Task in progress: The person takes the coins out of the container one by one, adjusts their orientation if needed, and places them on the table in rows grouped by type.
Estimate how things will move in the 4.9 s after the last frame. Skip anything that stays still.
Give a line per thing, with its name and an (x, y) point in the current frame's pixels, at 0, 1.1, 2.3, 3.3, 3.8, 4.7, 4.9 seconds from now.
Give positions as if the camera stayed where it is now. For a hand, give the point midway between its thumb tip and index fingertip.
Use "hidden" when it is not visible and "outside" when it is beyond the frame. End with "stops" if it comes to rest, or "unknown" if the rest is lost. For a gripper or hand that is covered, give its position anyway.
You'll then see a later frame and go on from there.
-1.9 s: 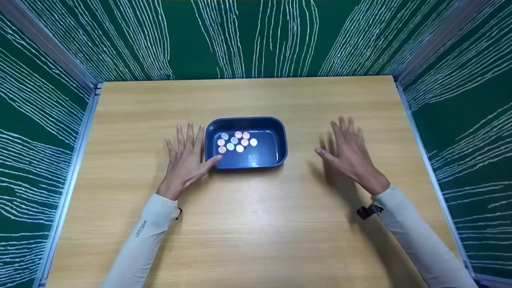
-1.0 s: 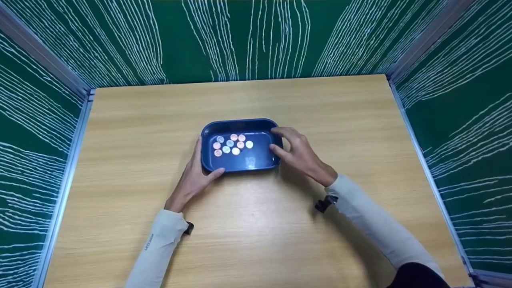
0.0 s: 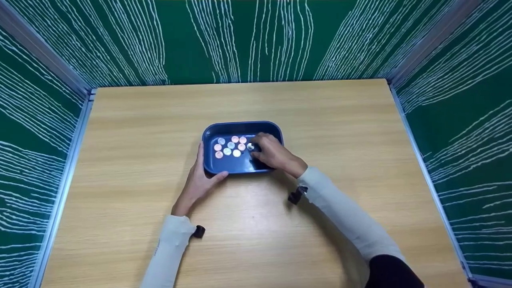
silver coin: (250, 146) hidden (287, 151) (290, 163) stops
right hand: (260, 146) (262, 142) (299, 149) (302, 161) (301, 160) (302, 158) (305, 151)

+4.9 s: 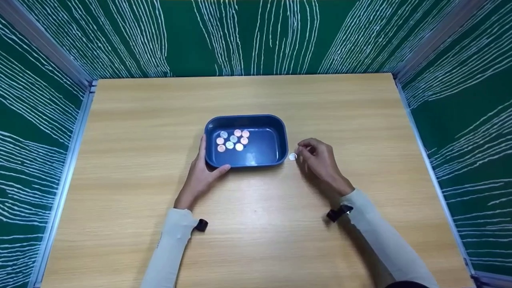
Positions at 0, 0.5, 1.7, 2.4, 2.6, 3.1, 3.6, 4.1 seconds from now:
copper coin: (244, 141) (244, 141) (244, 141) (243, 141) (244, 141) (251, 142) (258, 143) (276, 139)
right hand: (308, 146) (301, 134) (257, 138) (252, 139) (253, 139) (255, 140) (266, 140) (283, 137)

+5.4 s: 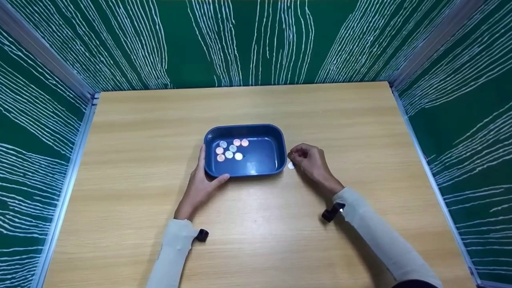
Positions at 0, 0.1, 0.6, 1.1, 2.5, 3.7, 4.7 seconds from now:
copper coin: (245, 142) (245, 142) (245, 142) (245, 142) (245, 142) (245, 145) (257, 147)
right hand: (300, 154) (300, 154) (301, 153) (301, 151) (263, 144) (257, 144) (267, 144)

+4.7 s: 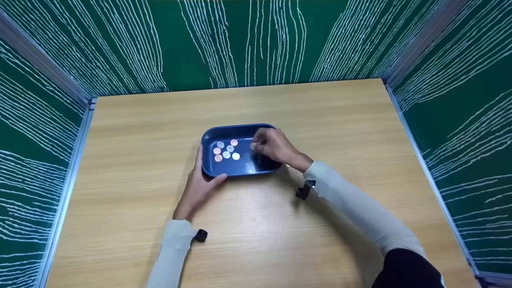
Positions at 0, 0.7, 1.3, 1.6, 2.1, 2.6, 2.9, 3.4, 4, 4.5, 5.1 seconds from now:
copper coin: (254, 146) (276, 140) (294, 148) (296, 153) (296, 152) (296, 152) (295, 152) hidden hidden (296, 152) (296, 152)
right hand: (263, 143) (289, 138) (305, 146) (306, 151) (308, 151) (306, 151) (305, 148) (293, 133) (268, 144) (253, 151) (248, 155)

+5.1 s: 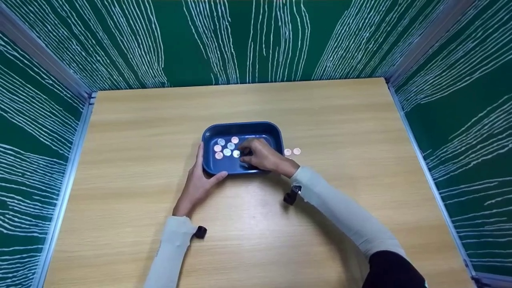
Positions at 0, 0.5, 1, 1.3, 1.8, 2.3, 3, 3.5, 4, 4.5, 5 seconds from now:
silver coin: (236, 154) (236, 154) (236, 155) (238, 153) (244, 153) (256, 151) (278, 147) (293, 153) (298, 159) stops
right hand: (248, 153) (246, 153) (246, 153) (248, 151) (255, 151) (266, 149) (289, 144) (305, 150) (309, 157) stops

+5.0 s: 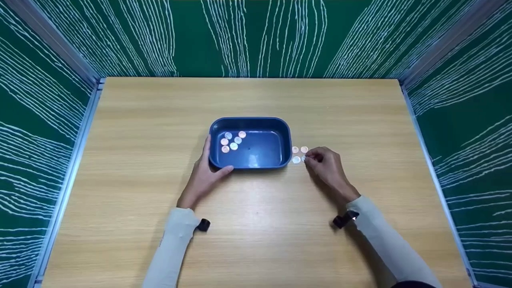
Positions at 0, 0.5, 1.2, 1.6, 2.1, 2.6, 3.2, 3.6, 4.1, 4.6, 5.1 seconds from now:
silver coin: (238, 140) (238, 140) (238, 140) (238, 140) (238, 140) (238, 140) (240, 143) (242, 147) (244, 147) (249, 150) (261, 147)
right hand: (316, 155) (309, 146) (279, 139) (268, 139) (256, 143) (249, 140) (250, 142) (252, 146) (254, 149) (259, 153) (273, 146)

